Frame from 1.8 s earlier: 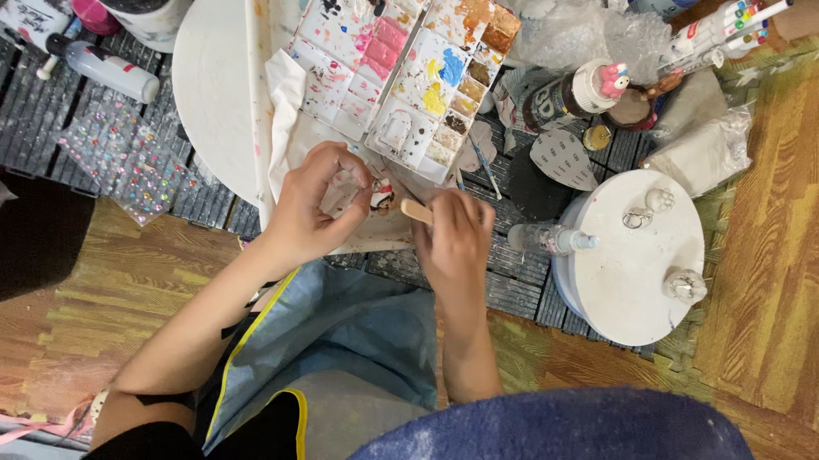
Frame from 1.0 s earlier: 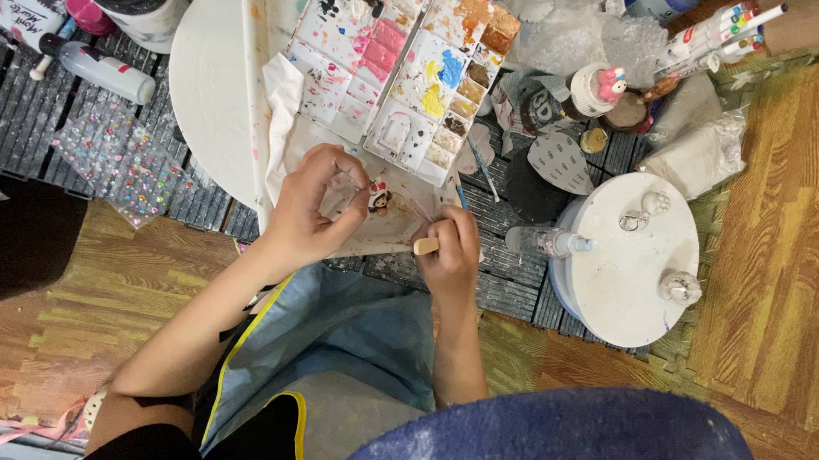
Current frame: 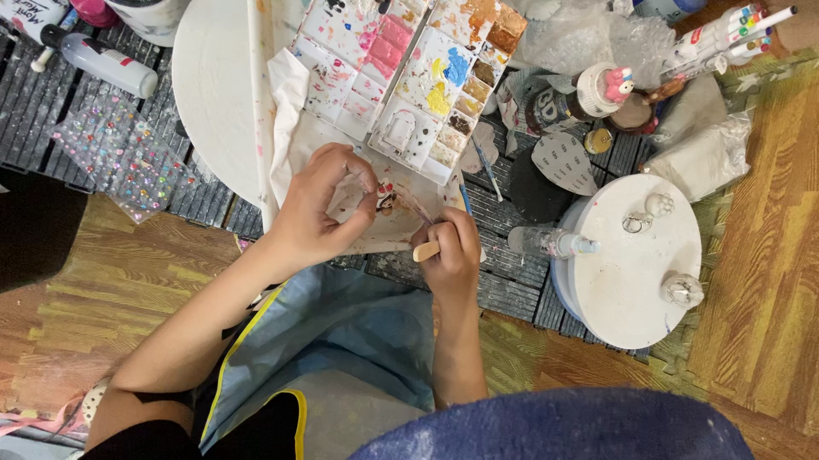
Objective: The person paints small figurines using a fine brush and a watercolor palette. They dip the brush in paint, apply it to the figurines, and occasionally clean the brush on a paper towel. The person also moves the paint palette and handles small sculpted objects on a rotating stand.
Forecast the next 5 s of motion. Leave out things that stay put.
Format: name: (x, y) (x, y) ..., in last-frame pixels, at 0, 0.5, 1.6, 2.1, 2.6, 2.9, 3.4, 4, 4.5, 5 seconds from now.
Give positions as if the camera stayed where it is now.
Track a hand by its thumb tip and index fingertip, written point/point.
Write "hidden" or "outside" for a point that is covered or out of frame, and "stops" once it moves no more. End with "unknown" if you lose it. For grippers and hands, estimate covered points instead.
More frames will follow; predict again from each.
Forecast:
flat wooden-handled brush: (426, 250) (430, 251) (430, 255) (428, 255) (430, 255) (431, 256) (430, 255) (456, 237) (533, 294) (450, 240)
left hand: (367, 204)/(365, 185) (368, 204)/(366, 188) (370, 206)/(368, 187) (371, 205)/(369, 188) (371, 204)/(369, 188) (371, 205)/(369, 188) (371, 205)/(369, 189) (367, 195)/(365, 182) (365, 179)/(358, 166) (365, 179)/(358, 167)
right hand: (421, 226)/(437, 237) (428, 223)/(440, 237) (424, 224)/(439, 239) (422, 226)/(439, 243) (424, 222)/(439, 241) (424, 221)/(439, 241) (427, 221)/(440, 240) (439, 221)/(458, 237) (542, 296)/(521, 277) (441, 230)/(446, 226)

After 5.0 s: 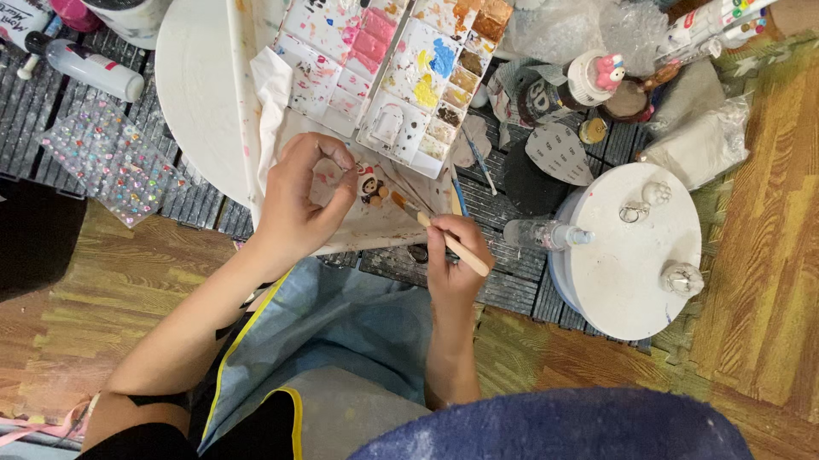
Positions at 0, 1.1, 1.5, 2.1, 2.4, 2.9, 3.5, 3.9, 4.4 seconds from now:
small painted figurine charm: (371, 187) (366, 188) (364, 189) (366, 192) (366, 193) (347, 177) (648, 171) (728, 133) (722, 76)
flat wooden-handled brush: (442, 235) (429, 227) (434, 228) (425, 242) (406, 248) (472, 228) (710, 169) (795, 152) (777, 73)
left hand: (351, 177)/(343, 164) (348, 182)/(342, 167) (347, 181)/(339, 168) (347, 182)/(341, 170) (346, 180)/(340, 166) (365, 185)/(359, 169) (643, 152)/(655, 129) (742, 119)/(759, 85) (713, 31)/(728, 30)
right hand: (432, 225)/(438, 221) (418, 219)/(422, 215) (427, 230)/(428, 221) (421, 245)/(425, 236) (400, 254)/(407, 244) (480, 236)/(466, 224) (630, 176)/(676, 187) (747, 129)/(783, 142) (739, 65)/(772, 67)

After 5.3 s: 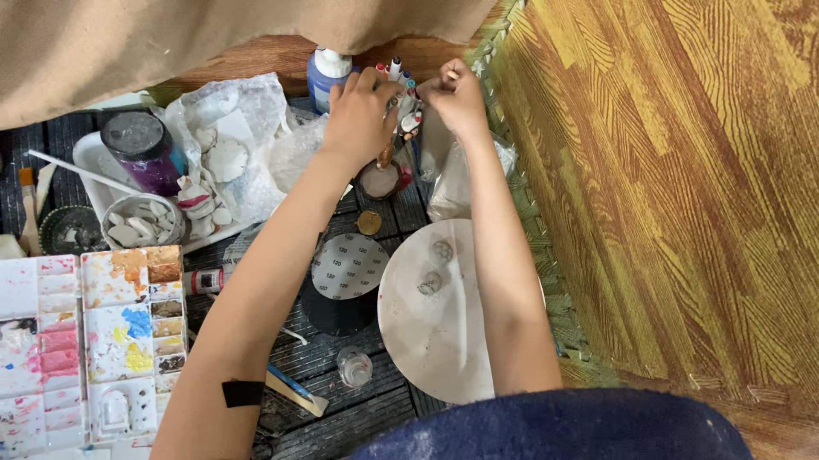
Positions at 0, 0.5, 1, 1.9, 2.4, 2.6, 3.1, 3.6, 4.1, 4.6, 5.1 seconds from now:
small painted figurine charm: (411, 121) (408, 127) (408, 138) stops
flat wooden-handled brush: (450, 77) (445, 82) (447, 100) (214, 247) (204, 324) (209, 341) (165, 313) (173, 297) (154, 323) (169, 278) (112, 182)
left hand: (394, 114)/(399, 90) (404, 105)/(399, 83) (401, 114)/(396, 85) outside outside outside/(81, 440) outside/(90, 434) (119, 459)/(99, 432) unknown
right hand: (430, 94)/(442, 84) (416, 96)/(433, 87) (424, 98)/(443, 94) (229, 241)/(225, 235) (206, 325)/(210, 319) (216, 337)/(216, 328) (158, 303)/(163, 300) (167, 289)/(168, 288) (131, 317)/(163, 316) (150, 269)/(164, 275) (111, 152)/(112, 167)

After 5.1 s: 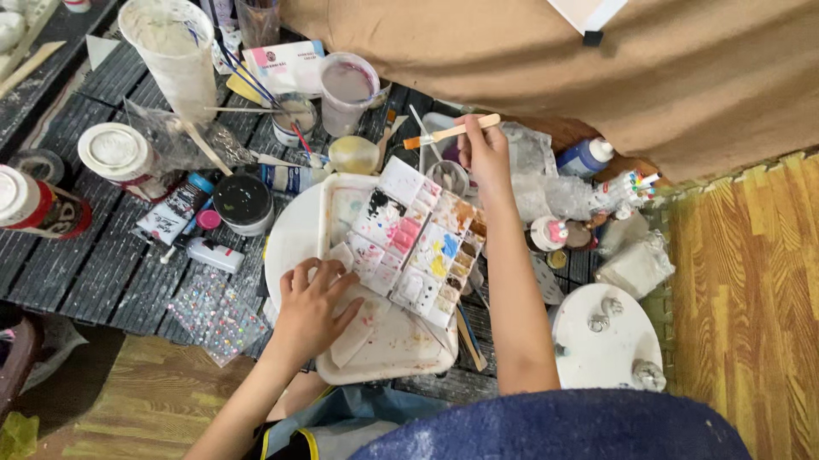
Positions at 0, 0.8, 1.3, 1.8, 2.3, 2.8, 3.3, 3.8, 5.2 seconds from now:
flat wooden-handled brush: (452, 132) (302, 119) (314, 115) (314, 115) (314, 115) (314, 115) (314, 115) (314, 115) hidden
folding watercolor palette: (416, 240) (416, 240) (416, 240) (416, 240) (426, 273) (413, 282) (441, 292) (429, 285) (418, 292)
paint-stained white tray: (386, 281) (386, 281) (381, 272) (355, 267) (348, 265) (334, 264) stops
large white rotating stand: (293, 236) (293, 236) (300, 228) (301, 206) (317, 193) (313, 194) (335, 178) stops
left hand: (358, 302)/(356, 278) (359, 305)/(358, 282) (342, 302)/(337, 269) (295, 311)/(286, 289) (296, 353)/(297, 325) (294, 353)/(306, 332) (431, 350)/(447, 328) (474, 326)/(478, 322) (398, 371)/(423, 349)
right hand: (472, 116)/(458, 123) (313, 120)/(310, 113) (450, 202)/(441, 185) (489, 364)/(482, 344) (468, 318)/(457, 299) (455, 328)/(446, 312) (459, 348)/(449, 335) (447, 350)/(442, 340) (468, 313)/(470, 299)

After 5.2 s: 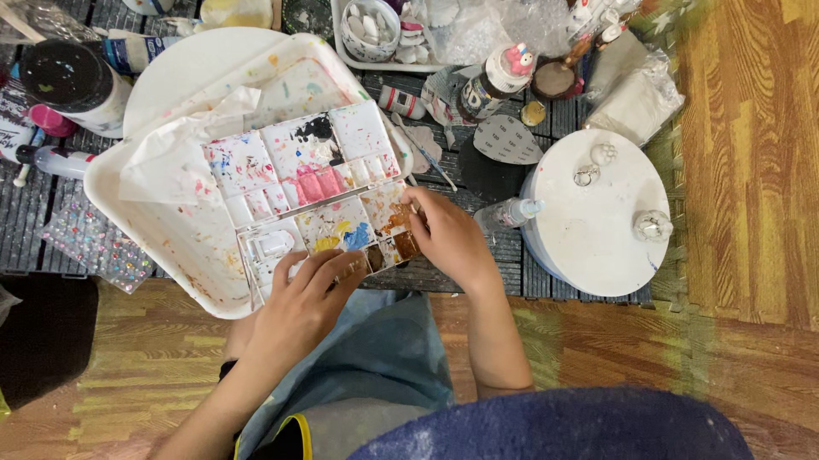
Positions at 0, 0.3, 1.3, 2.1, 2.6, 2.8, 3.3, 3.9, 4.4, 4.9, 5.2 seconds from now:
folding watercolor palette: (317, 204) (316, 203) (315, 210) (304, 213) (299, 216) (299, 215) (290, 218) (302, 216) (303, 216) stops
left hand: (338, 295)/(359, 266) (337, 293)/(356, 268) (339, 292)/(350, 276) (326, 302)/(328, 278) (285, 256)/(299, 235) (264, 248)/(268, 228) (238, 207)/(251, 180) (296, 167)/(296, 143) (308, 170)/(281, 134) (291, 156)/(267, 116) (235, 246)/(209, 220)
right hand: (409, 214)/(408, 197) (406, 222)/(407, 201) (397, 216)/(404, 209) (400, 221)/(404, 213) (413, 245)/(413, 230) (423, 244)/(423, 235) (449, 246)/(447, 241) (418, 258)/(415, 251) (412, 253)/(407, 245) (419, 250)/(411, 232) (421, 198)/(423, 179)

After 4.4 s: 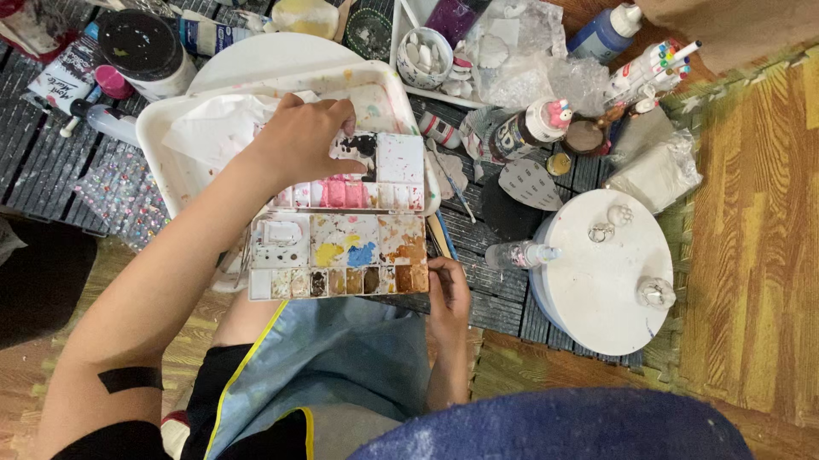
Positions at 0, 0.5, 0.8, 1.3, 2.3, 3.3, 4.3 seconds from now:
folding watercolor palette: (340, 213) (342, 210) (352, 213) (352, 213) (381, 208) (377, 192) (377, 192)
paint-stained white tray: (284, 172) (284, 172) (284, 172) (284, 172) (284, 172) (284, 172) (314, 175)
fine detail brush: hidden hidden hidden (266, 271) (208, 244) (464, 230) (390, 150)
left hand: (357, 171)/(341, 131) (347, 155)/(335, 112) (278, 230)/(261, 199) (278, 297)/(257, 256) (189, 260)/(183, 265) (248, 259)/(234, 237) (323, 270)/(294, 154)
right hand: (432, 273)/(429, 264) (442, 272)/(437, 253) (455, 222)/(462, 205) (445, 237)/(453, 228) (455, 287)/(453, 283) (484, 223)/(481, 217) (375, 156)/(384, 142)

